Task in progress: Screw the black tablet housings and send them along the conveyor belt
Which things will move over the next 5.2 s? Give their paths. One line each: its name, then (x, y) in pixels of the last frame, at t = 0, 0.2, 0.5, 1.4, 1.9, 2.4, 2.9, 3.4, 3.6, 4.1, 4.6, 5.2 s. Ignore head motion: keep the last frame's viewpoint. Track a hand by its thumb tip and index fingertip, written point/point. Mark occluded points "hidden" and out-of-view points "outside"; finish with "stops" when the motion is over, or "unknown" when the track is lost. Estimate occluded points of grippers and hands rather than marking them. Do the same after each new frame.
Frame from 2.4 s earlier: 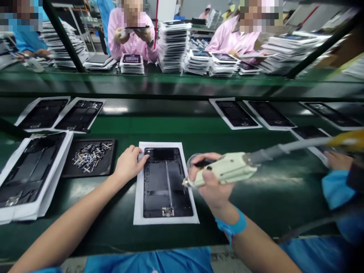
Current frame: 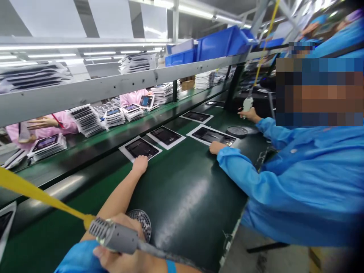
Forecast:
pale green electric screwdriver: hidden (118, 230) (134, 212) (121, 216) (125, 212) (124, 214) (130, 219) (134, 213) (135, 212) (133, 213) (56, 271) outside
black tablet housing on white sheet: (140, 149) (130, 157) (80, 233) outside stops
left hand: (147, 163)/(146, 162) (129, 169)/(130, 171) outside outside outside outside outside outside outside outside outside outside

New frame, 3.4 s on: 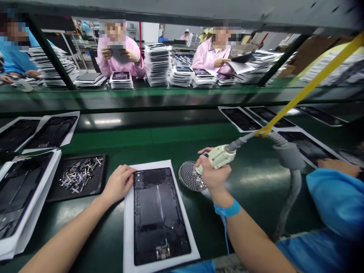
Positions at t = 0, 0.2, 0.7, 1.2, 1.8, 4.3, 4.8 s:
pale green electric screwdriver: (218, 158) (218, 158) (216, 158) (162, 158) (141, 158) hidden (177, 184)
black tablet housing on white sheet: (159, 212) (159, 212) (159, 212) (159, 212) (159, 212) (157, 183) (152, 181)
left hand: (131, 175)/(137, 173) (131, 175)/(137, 173) (131, 175)/(137, 173) (132, 176)/(139, 174) (135, 176)/(139, 176) (140, 179)/(137, 180) (139, 176)/(138, 178)
right hand: (199, 155)/(204, 152) (199, 155)/(203, 152) (198, 155)/(203, 153) (146, 160)/(150, 154) (126, 163)/(131, 156) unknown

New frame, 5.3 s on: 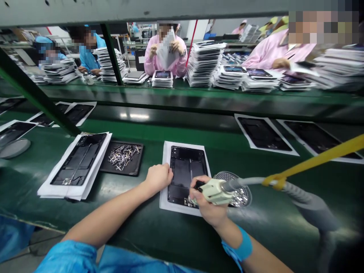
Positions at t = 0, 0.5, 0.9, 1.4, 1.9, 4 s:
pale green electric screwdriver: (214, 192) (263, 184) (262, 181) (265, 179) (268, 183) hidden
black tablet housing on white sheet: (187, 177) (186, 157) (175, 120) (147, 119) stops
black tablet housing on white sheet: (263, 133) (263, 133) (263, 133) (288, 123) (279, 126) (191, 216)
left hand: (170, 170)/(167, 173) (160, 143)/(159, 145) (157, 115)/(153, 115) (253, 144)/(249, 143) (239, 141)/(239, 143) (157, 165)/(159, 163)
right hand: (191, 189)/(194, 183) (232, 176)/(235, 171) (236, 174)/(239, 169) (252, 178)/(248, 173) (256, 178)/(252, 173) unknown

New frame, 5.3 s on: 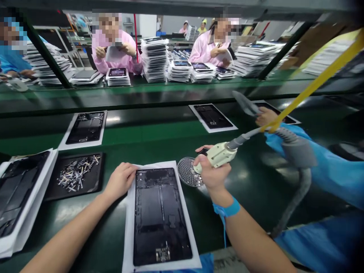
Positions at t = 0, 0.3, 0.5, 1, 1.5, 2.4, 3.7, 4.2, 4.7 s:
pale green electric screwdriver: (218, 156) (223, 165) (222, 167) (220, 167) (222, 167) (217, 166) (219, 168) (216, 168) (158, 159)
right hand: (198, 155)/(203, 150) (201, 162)/(206, 158) (200, 165)/(206, 160) (199, 166)/(205, 160) (201, 165)/(205, 160) (197, 164)/(202, 159) (198, 165)/(203, 159) (197, 166)/(202, 160) (141, 163)/(146, 154)

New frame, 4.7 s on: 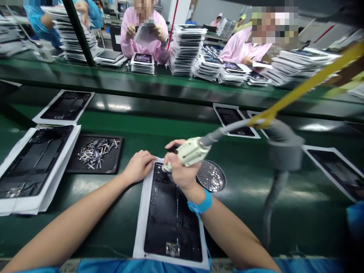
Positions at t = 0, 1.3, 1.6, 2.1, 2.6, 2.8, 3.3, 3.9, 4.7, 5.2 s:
pale green electric screwdriver: (189, 153) (189, 141) (193, 141) (183, 147) (246, 140) (244, 139) (263, 157) (260, 160) (198, 148) (174, 148)
left hand: (152, 162)/(156, 162) (147, 157)/(153, 156) (146, 153)/(151, 153) (148, 160)/(155, 161) (150, 160)/(156, 160) (148, 159)/(155, 159) (154, 164)/(157, 162) (150, 158)/(150, 158) (151, 163)/(152, 163) (153, 164)/(154, 164)
right hand: (169, 154)/(175, 145) (171, 140)/(175, 136) (177, 140)/(180, 135) (166, 147)/(171, 141) (270, 148)/(238, 134) (268, 148)/(236, 133) (240, 152)/(241, 149) (234, 156)/(236, 152) (180, 150)/(184, 142) (157, 149)/(162, 142)

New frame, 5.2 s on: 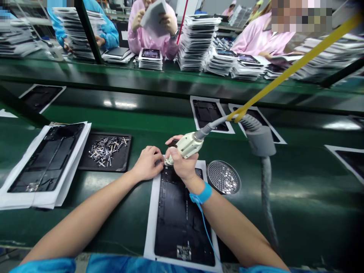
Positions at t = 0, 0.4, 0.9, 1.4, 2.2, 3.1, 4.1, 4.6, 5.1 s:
pale green electric screwdriver: (187, 147) (194, 146) (195, 147) (195, 146) (185, 149) (238, 148) (277, 159) (283, 161) (221, 194)
black tablet housing on white sheet: (183, 212) (183, 212) (183, 212) (183, 212) (183, 212) (183, 212) (184, 177) stops
left hand: (162, 163)/(163, 163) (161, 164)/(164, 163) (167, 167)/(167, 167) (167, 167)/(166, 167) (154, 157)/(162, 157) (157, 167)/(150, 170) (180, 140)/(176, 142) (174, 142)/(174, 139) (155, 176)/(148, 180)
right hand: (168, 148)/(173, 141) (177, 146)/(182, 140) (177, 148)/(181, 140) (176, 148)/(180, 141) (168, 150)/(173, 142) (210, 145)/(215, 138) (251, 153)/(256, 149) (255, 153)/(262, 149) (197, 199)/(197, 182)

